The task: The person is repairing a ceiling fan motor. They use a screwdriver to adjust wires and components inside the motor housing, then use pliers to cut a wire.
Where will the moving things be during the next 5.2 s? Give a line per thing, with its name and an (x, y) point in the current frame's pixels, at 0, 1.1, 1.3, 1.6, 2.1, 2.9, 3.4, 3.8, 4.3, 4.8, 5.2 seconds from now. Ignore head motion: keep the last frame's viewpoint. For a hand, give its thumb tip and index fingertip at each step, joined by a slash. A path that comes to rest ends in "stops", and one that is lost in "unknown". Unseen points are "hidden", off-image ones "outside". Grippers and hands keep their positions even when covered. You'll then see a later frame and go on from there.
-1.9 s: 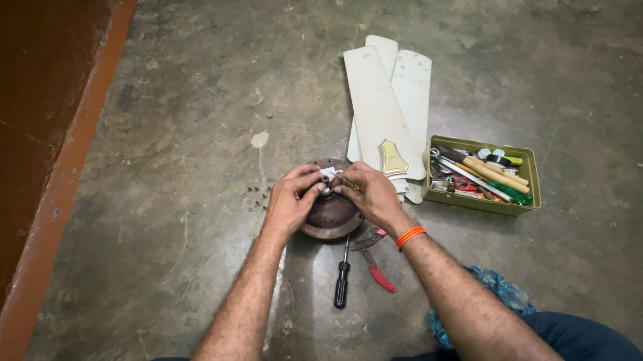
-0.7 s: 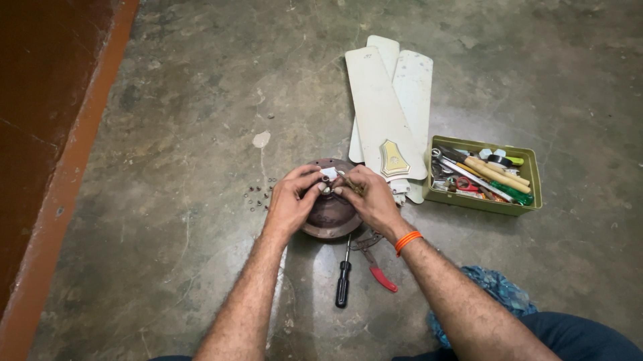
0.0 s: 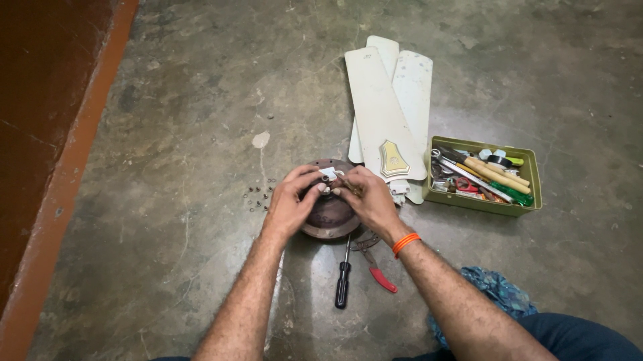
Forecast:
round brown ceiling fan motor: (330, 200) (331, 200) (330, 201) (331, 208) (334, 211) (331, 215) (330, 215) (329, 215) (330, 216) (332, 214) (335, 212)
small yellow tester screwdriver: (352, 187) (372, 192) (378, 192) (374, 189) (371, 178) (350, 187) (346, 185) (345, 186) (346, 187) (350, 187) (364, 188)
left hand: (322, 187)/(324, 172) (331, 183)/(329, 173) (321, 179)/(321, 172) (311, 171)/(317, 171) (319, 177)/(329, 177) stops
right hand: (336, 192)/(336, 183) (355, 188)/(376, 174) (359, 192)/(370, 182) (362, 196)/(366, 180) (359, 179)/(359, 174) (336, 194)/(339, 185) (336, 194)/(336, 185) (337, 194)/(333, 185) (334, 196)/(335, 186) (335, 195)/(338, 184) (368, 195)/(349, 179)

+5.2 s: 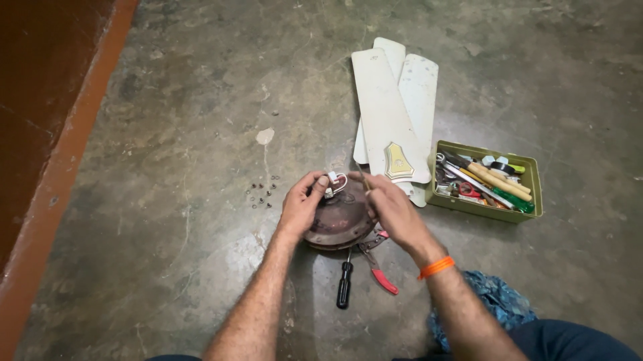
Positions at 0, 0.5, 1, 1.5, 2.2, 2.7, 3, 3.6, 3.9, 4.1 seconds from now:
small yellow tester screwdriver: (368, 189) (349, 214) (345, 212) stops
right hand: (371, 195)/(352, 179) (351, 218)/(351, 207) (347, 217)/(350, 208) (346, 216)/(349, 207) (344, 214)/(348, 207) (346, 213)/(351, 202) stops

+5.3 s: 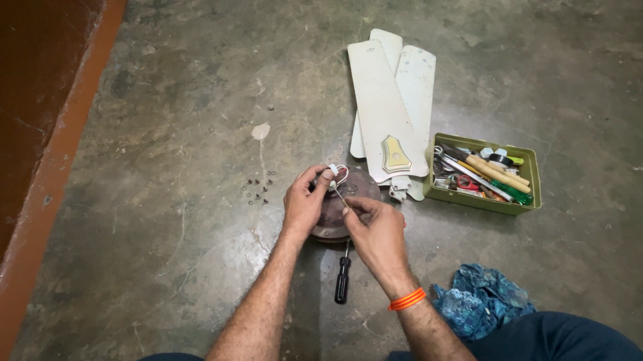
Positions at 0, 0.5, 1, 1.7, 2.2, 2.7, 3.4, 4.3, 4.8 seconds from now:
small yellow tester screwdriver: (346, 206) (347, 207) (349, 211) (351, 214) (353, 213) (354, 212) (353, 213) (367, 184) (355, 177)
right hand: (347, 210)/(349, 198) (349, 210)/(350, 198) (346, 213)/(345, 199) (348, 215)/(348, 200) (349, 214)/(349, 198) (351, 212)/(349, 198) (347, 208)/(350, 195) (350, 186)/(346, 177) (345, 184)/(341, 174)

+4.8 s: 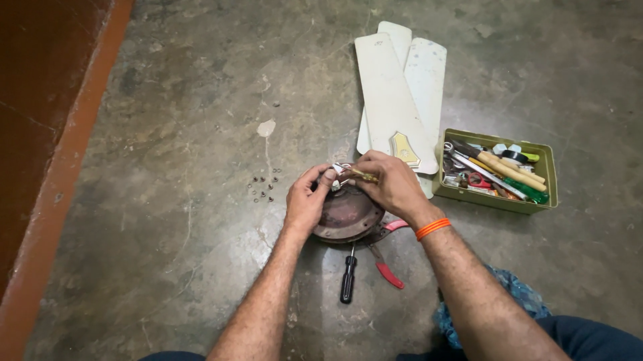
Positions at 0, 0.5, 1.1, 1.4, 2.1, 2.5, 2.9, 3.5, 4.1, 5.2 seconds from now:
small yellow tester screwdriver: (363, 175) (359, 174) (360, 178) (358, 179) (358, 179) (355, 181) (354, 182) (358, 181) (380, 178) (382, 176)
left hand: (333, 172)/(331, 167) (335, 174)/(333, 170) (335, 173)/(331, 167) (336, 173)/(333, 167) (335, 171)/(334, 168) (333, 172)/(333, 167) (334, 172)/(334, 168) (337, 176)/(335, 170) (344, 183)/(342, 176) (355, 185)/(355, 173)
right hand: (352, 183)/(349, 173) (352, 182)/(349, 174) (349, 186)/(347, 177) (347, 185)/(353, 177) (347, 186)/(350, 176) (349, 184)/(345, 175) (348, 185)/(345, 175) (353, 186)/(348, 176) (363, 191)/(361, 185) (360, 185)/(357, 183)

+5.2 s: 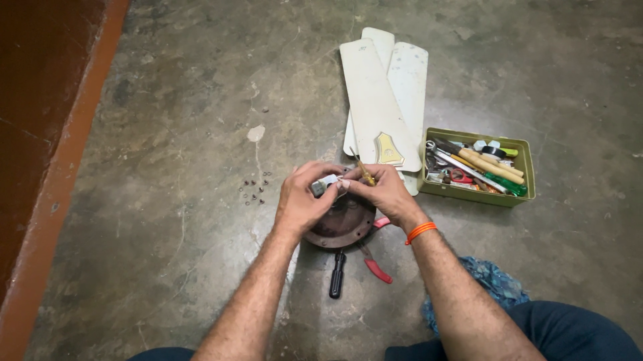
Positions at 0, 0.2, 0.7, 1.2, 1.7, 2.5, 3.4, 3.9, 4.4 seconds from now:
small yellow tester screwdriver: (367, 175) (366, 174) (369, 174) (370, 175) (370, 176) (364, 185) (356, 185) stops
left hand: (339, 184)/(339, 173) (340, 185)/(341, 175) (338, 178)/(340, 174) (336, 179)/(337, 173) (335, 176)/(335, 171) (334, 188)/(332, 178) (329, 206)/(330, 179) stops
right hand: (346, 184)/(343, 182) (346, 184)/(343, 182) (348, 183)/(344, 180) (344, 184)/(344, 179) (347, 185)/(345, 180) (353, 200)/(347, 190) (347, 197)/(343, 186) stops

